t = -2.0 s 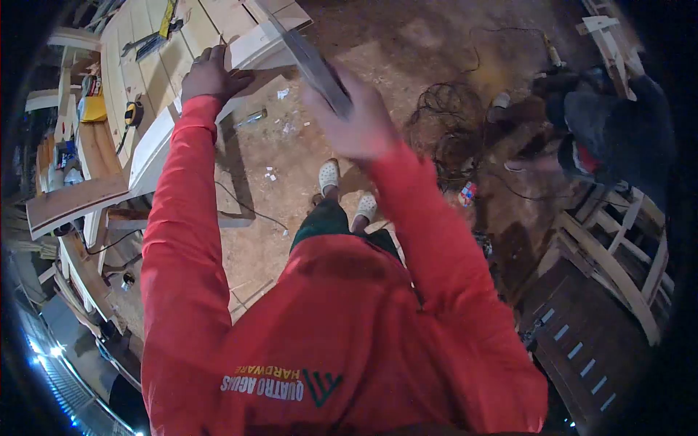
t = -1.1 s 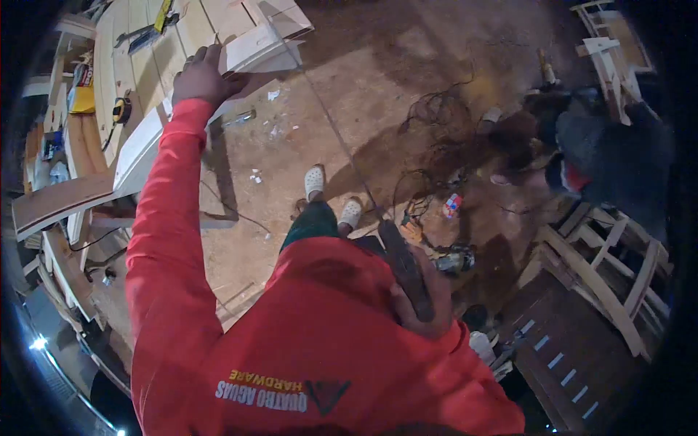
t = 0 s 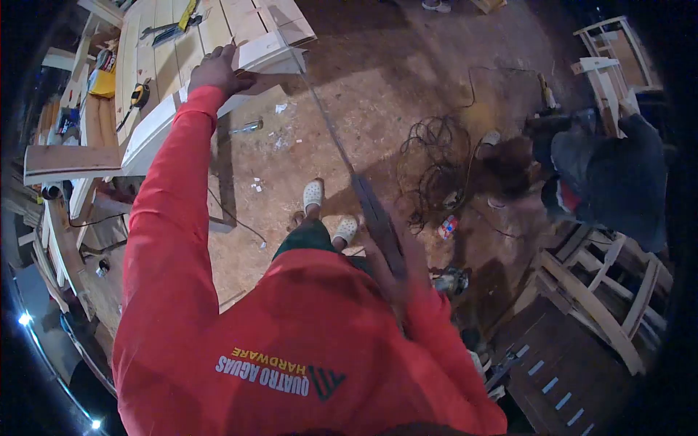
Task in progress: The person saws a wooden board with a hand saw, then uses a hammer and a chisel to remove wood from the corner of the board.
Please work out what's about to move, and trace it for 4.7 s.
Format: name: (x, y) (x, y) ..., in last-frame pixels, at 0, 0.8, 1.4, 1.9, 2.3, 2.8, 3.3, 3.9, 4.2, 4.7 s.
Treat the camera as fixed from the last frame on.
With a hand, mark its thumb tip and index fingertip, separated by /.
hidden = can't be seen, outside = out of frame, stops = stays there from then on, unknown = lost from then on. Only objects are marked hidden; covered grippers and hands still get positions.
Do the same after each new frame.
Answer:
hand saw with wooden handle: (348, 163) (355, 181) (349, 177) (300, 77) (295, 76) (294, 71) (354, 179) (359, 197) (295, 46) (301, 71)
left hand: (252, 79)/(233, 48) (252, 79)/(232, 46) (254, 77)/(232, 50) (279, 137)/(263, 104) (215, 112)/(206, 108) (247, 47)/(236, 50) stops
right hand: (371, 245)/(381, 205) (378, 269)/(392, 225) (368, 255)/(384, 213) (315, 128)/(325, 103) (318, 129)/(322, 120) (315, 130)/(321, 104) (376, 270)/(393, 232) (368, 277)/(378, 234) (307, 117)/(319, 100) (316, 144)/(328, 117)

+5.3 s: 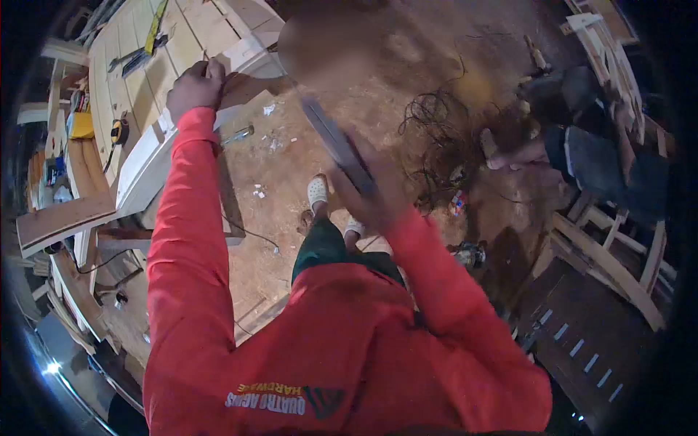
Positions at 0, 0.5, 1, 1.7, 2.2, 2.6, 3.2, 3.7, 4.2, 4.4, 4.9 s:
hand saw with wooden handle: (302, 96) (368, 198) (250, 36) (265, 39) (257, 44) (374, 195) (371, 197) (344, 160) (366, 194) (392, 219) (355, 176)
left hand: (218, 59)/(206, 68) (218, 61)/(207, 67) (215, 66)/(206, 67) (217, 62)/(206, 62) (245, 32)/(223, 50) (248, 32)/(224, 49) (232, 43)/(221, 47) stops
right hand: (337, 173)/(343, 133) (401, 290)/(410, 249) (272, 85)/(281, 55) (276, 87)/(286, 52) (272, 92)/(282, 63) (416, 293)/(424, 255) (411, 281)/(421, 242) (376, 236)/(387, 195) (407, 264)/(415, 224) (419, 302)/(430, 262) (386, 253)/(396, 215)

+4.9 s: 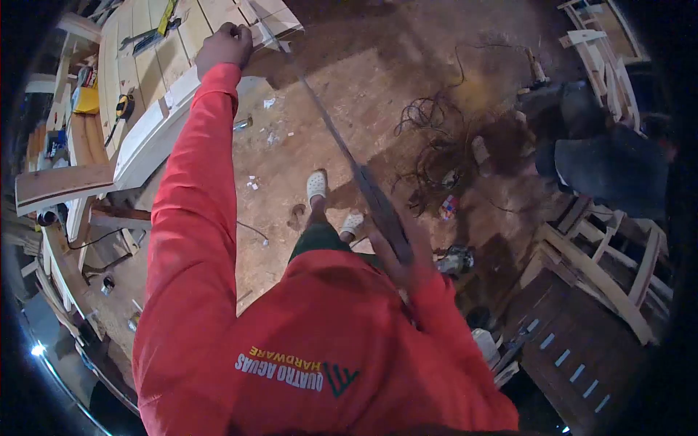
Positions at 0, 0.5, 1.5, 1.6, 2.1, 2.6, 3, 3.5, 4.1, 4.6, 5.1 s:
hand saw with wooden handle: (347, 154) (283, 54) outside outside outside outside outside outside outside outside outside
left hand: (246, 25)/(235, 31) (244, 28)/(234, 35) outside outside outside outside outside outside outside outside outside
right hand: (372, 229)/(384, 193) (309, 118)/(322, 83) outside outside outside outside outside outside outside outside outside

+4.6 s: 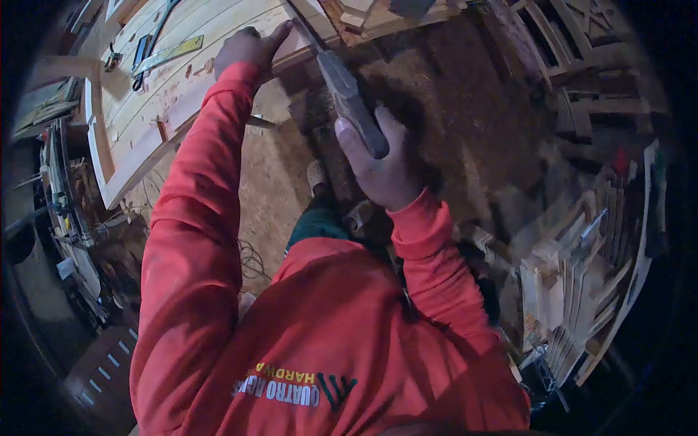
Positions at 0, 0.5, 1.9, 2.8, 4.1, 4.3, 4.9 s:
hand saw with wooden handle: (324, 54) (319, 52) (366, 163) (336, 98) (373, 189) (326, 78) (357, 150)
left hand: (289, 28)/(256, 42) (292, 27)/(257, 47) (289, 27)/(254, 41) (291, 30)/(254, 39) (264, 30)/(255, 44) (265, 31)/(256, 43) (258, 79)/(242, 49)
right hand: (348, 137)/(356, 130) (342, 142)/(349, 127) (386, 247)/(395, 217) (353, 177)/(359, 157) (392, 270)/(398, 251) (345, 145)/(354, 137) (378, 234)/(382, 217)

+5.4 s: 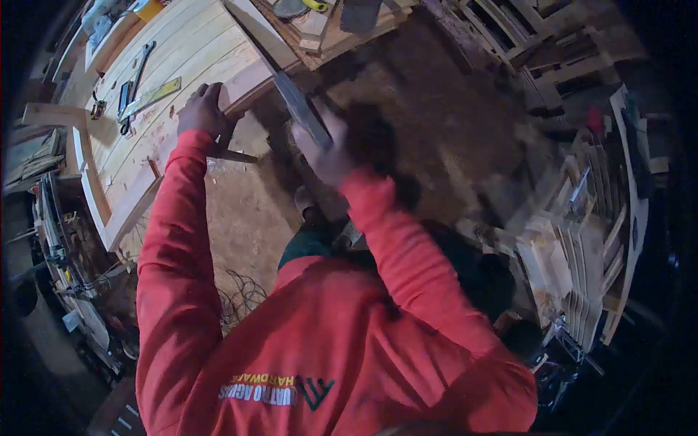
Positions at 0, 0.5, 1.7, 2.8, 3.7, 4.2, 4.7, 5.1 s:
hand saw with wooden handle: (276, 73) (285, 89) (318, 140) (365, 214) (297, 104) (309, 125) (304, 80) (324, 87)
left hand: (238, 112)/(219, 85) (237, 111)/(220, 84) (237, 111)/(219, 85) (236, 110)/(219, 87) (241, 112)/(221, 90) (234, 109)/(218, 87) (220, 103)/(217, 88) (223, 103)/(227, 76)
right hand: (302, 136)/(308, 117) (306, 143)/(308, 128) (343, 198)/(341, 179) (391, 282)/(388, 263) (322, 175)/(325, 151) (335, 187)/(339, 177) (317, 142)/(325, 129) (316, 131)/(329, 120)

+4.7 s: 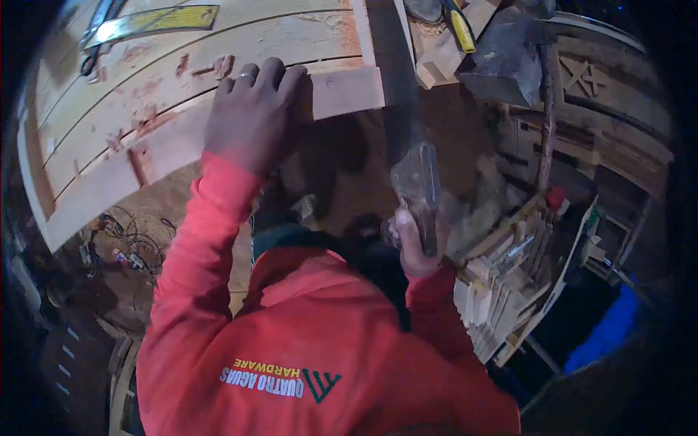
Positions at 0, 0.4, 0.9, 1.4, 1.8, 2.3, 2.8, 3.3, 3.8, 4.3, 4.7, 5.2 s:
hand saw with wooden handle: (406, 125) (410, 134) (404, 128) (398, 272) (403, 205) (401, 244) (401, 261) (418, 218) (416, 311) (488, 304) (356, 124) outside
left hand: (289, 101)/(295, 73) (295, 106)/(319, 64) (305, 115)/(320, 68) (302, 115)/(311, 58) (301, 118)/(307, 62) (318, 139)/(325, 76) (313, 140)/(325, 75) (304, 134)/(322, 72) (302, 127)/(313, 84) (284, 244)/(283, 227) (180, 167)/(138, 140) (167, 173)/(151, 159)
right hand: (400, 219)/(406, 201) (403, 205)/(413, 191) (400, 219)/(412, 190) (398, 326)/(409, 308) (390, 274)/(395, 256) (395, 280)/(397, 268) (396, 303)/(400, 287) (400, 279)/(405, 260) (413, 352)/(418, 340) (462, 368)/(462, 323) (357, 253)/(398, 204) (307, 118)/(316, 53)

